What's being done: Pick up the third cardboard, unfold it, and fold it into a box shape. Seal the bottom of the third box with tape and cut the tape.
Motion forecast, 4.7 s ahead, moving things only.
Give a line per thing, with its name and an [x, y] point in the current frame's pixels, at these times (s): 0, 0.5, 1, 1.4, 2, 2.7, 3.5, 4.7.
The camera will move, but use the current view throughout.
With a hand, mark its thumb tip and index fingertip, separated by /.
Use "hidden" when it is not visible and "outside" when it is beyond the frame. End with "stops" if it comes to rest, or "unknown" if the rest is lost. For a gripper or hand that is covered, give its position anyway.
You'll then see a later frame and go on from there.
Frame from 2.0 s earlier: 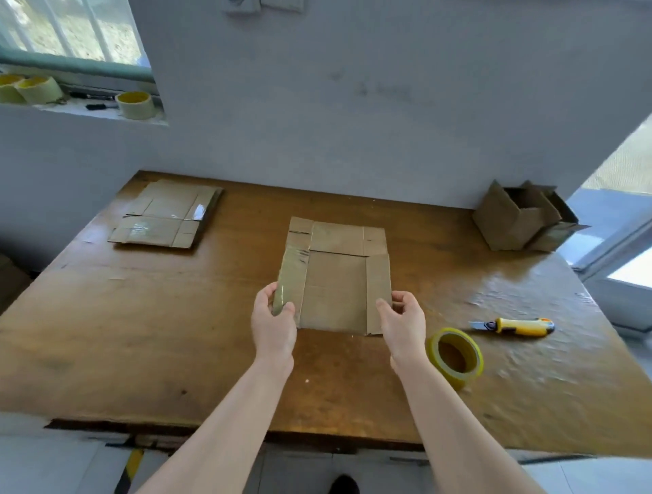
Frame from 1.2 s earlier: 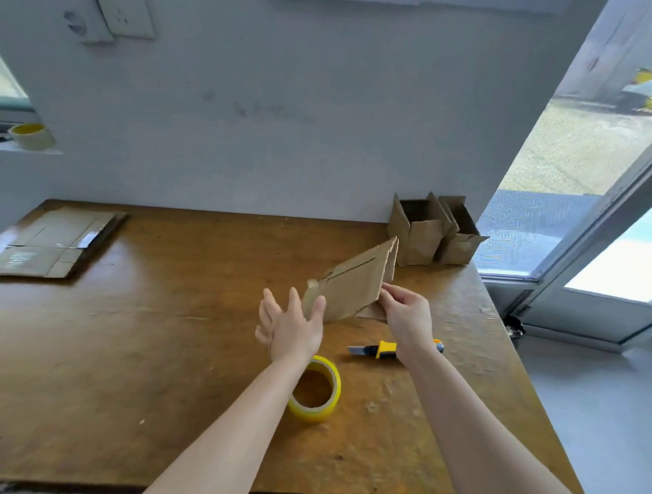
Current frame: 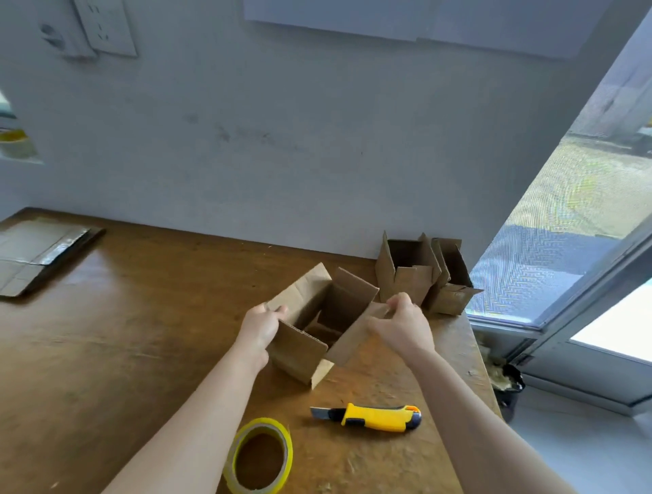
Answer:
small brown cardboard box: [324, 326] [300, 351] [302, 359] [301, 362] [287, 355] [289, 343] [295, 365] [291, 357]
yellow tape roll: [259, 458] [259, 458] [259, 458] [259, 458] [259, 458] [287, 413] [293, 324] [289, 310]
left hand: [284, 305]/[277, 304] [262, 288]/[251, 286] [282, 305]/[281, 320] [299, 353]/[288, 323] [270, 385]/[261, 389] [303, 396]/[304, 363] [266, 276]/[281, 289] [231, 321]/[241, 329]
right hand: [367, 320]/[388, 299] [315, 333]/[319, 309] [305, 331]/[321, 316] [306, 326]/[300, 317] [295, 348]/[292, 319] [299, 340]/[294, 316] [285, 343]/[298, 334] [266, 284]/[297, 295]

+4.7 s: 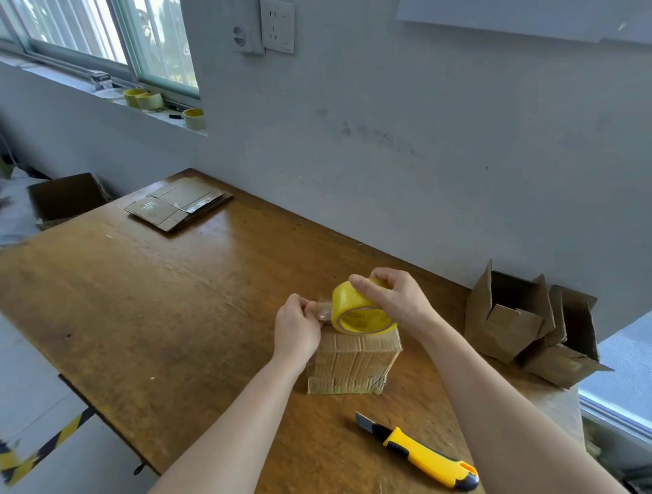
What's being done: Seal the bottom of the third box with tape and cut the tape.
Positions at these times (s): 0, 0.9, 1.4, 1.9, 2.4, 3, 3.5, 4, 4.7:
small brown cardboard box: [352, 354] [360, 357] [360, 356] [363, 356] [361, 356] [363, 353] [349, 350] [348, 344] [331, 368]
yellow tape roll: [363, 308] [370, 311] [371, 314] [371, 314] [372, 319] [369, 311] [344, 309] [344, 306] [337, 323]
left hand: [307, 300]/[314, 311] [303, 335]/[308, 337] [309, 359]/[313, 356] [321, 333]/[326, 346] [329, 339]/[319, 334] [359, 361]/[327, 306] [331, 353]/[299, 302] [358, 350]/[300, 317] [321, 375]/[312, 317]
right hand: [348, 275]/[375, 297] [343, 298]/[363, 293] [348, 301]/[369, 302] [346, 300]/[366, 299] [350, 305]/[376, 311] [340, 297]/[365, 299] [316, 297]/[331, 301] [318, 294]/[333, 299] [302, 305]/[336, 313]

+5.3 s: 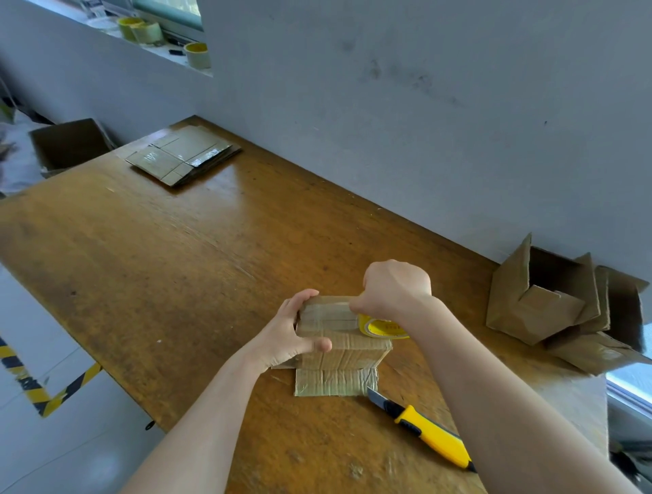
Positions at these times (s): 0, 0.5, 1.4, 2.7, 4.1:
small brown cardboard box: [341, 344] [342, 344] [344, 342] [321, 314] [301, 280]
yellow tape roll: [385, 318] [390, 309] [424, 321] [375, 352] [323, 352]
left hand: [336, 344]/[323, 294] [307, 299]/[321, 296] [307, 301]/[318, 294] [321, 299]/[313, 267] [314, 311]/[306, 250]
right hand: [357, 297]/[376, 300] [348, 284]/[381, 293] [378, 291]/[410, 304] [360, 308]/[368, 332] [303, 337]/[320, 327]

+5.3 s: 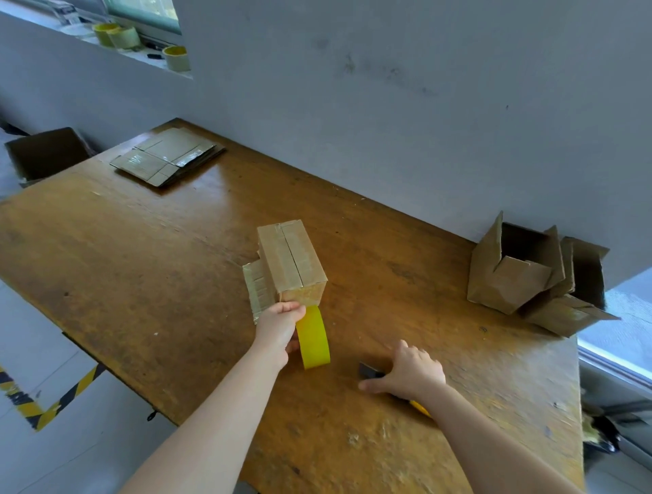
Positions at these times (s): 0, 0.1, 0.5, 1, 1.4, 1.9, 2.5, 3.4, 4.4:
yellow tape roll: [312, 337] [312, 337] [300, 343] [296, 348] [299, 346] [291, 348] [290, 349] [263, 351] [263, 353]
yellow and black utility knife: [405, 395] [404, 392] [368, 326] [349, 312] [354, 293] [367, 346] [361, 345] stops
left hand: [304, 307]/[302, 302] [304, 309]/[302, 303] [298, 311]/[297, 306] [295, 312]/[295, 311] [302, 310]/[297, 310] [295, 307]/[297, 309] [290, 300]/[292, 298] [300, 380]/[301, 353] [300, 293]/[283, 247]
right hand: [358, 384]/[392, 356] [381, 401]/[399, 363] [348, 320]/[349, 303] [317, 305]/[330, 307] [323, 302]/[340, 304] [332, 344]/[346, 325] [292, 299]/[292, 267] [294, 299]/[287, 261] [301, 294]/[306, 251]

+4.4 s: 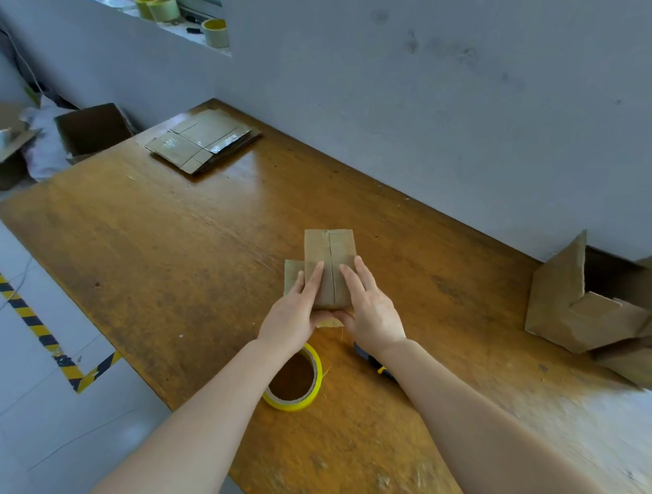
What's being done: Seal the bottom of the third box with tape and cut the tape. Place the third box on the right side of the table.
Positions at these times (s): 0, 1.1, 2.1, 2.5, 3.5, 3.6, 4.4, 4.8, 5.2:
small brown cardboard box: [329, 273] [333, 275] [332, 244] [337, 256] [379, 276] [392, 275] [510, 267] [515, 266] [518, 266]
left hand: [334, 310]/[318, 257] [335, 255]/[336, 226] [294, 224]/[302, 223] [285, 250]/[298, 252] [360, 276]/[351, 249] [364, 266]/[360, 243] [503, 246]/[509, 221] [503, 268]/[512, 221] [440, 259]/[445, 223]
right hand: [335, 311]/[343, 263] [336, 308]/[337, 257] [348, 252]/[374, 238] [367, 255]/[387, 245] [399, 288]/[429, 266] [420, 289]/[440, 273] [557, 269]/[566, 258] [550, 273]/[567, 258] [511, 281]/[530, 259]

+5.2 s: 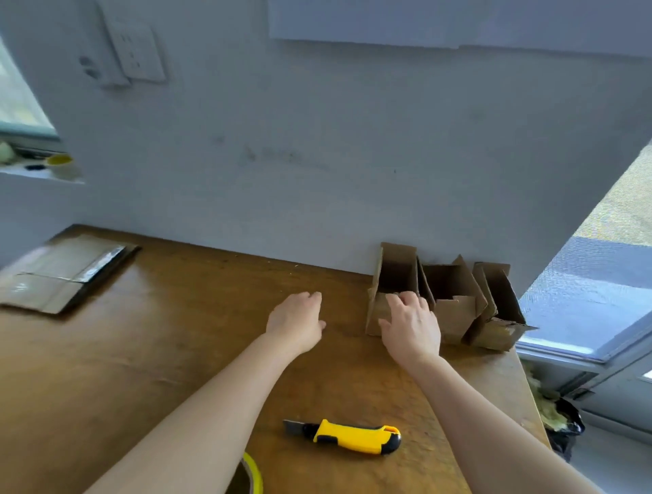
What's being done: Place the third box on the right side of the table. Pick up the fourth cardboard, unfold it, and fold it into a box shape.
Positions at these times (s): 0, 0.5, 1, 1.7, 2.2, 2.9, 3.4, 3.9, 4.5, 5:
flattened cardboard box with old tape: [59, 272] [59, 272] [59, 272] [59, 272] [127, 286] [132, 300] [195, 325] [274, 340] [347, 343] [331, 344]
left hand: [327, 316]/[321, 285] [121, 367]/[118, 355] outside outside [7, 296]/[7, 284] outside [35, 356]/[35, 354] [117, 387]/[121, 373] [291, 380]/[294, 378] [281, 340]/[282, 345]
right hand: [382, 313]/[389, 291] [219, 346]/[225, 325] [16, 376]/[36, 351] [30, 318]/[47, 309] [43, 305]/[78, 288] [66, 310]/[94, 303] [139, 372]/[173, 358] [220, 437]/[245, 434] [327, 333]/[371, 323] [330, 353]/[352, 327]

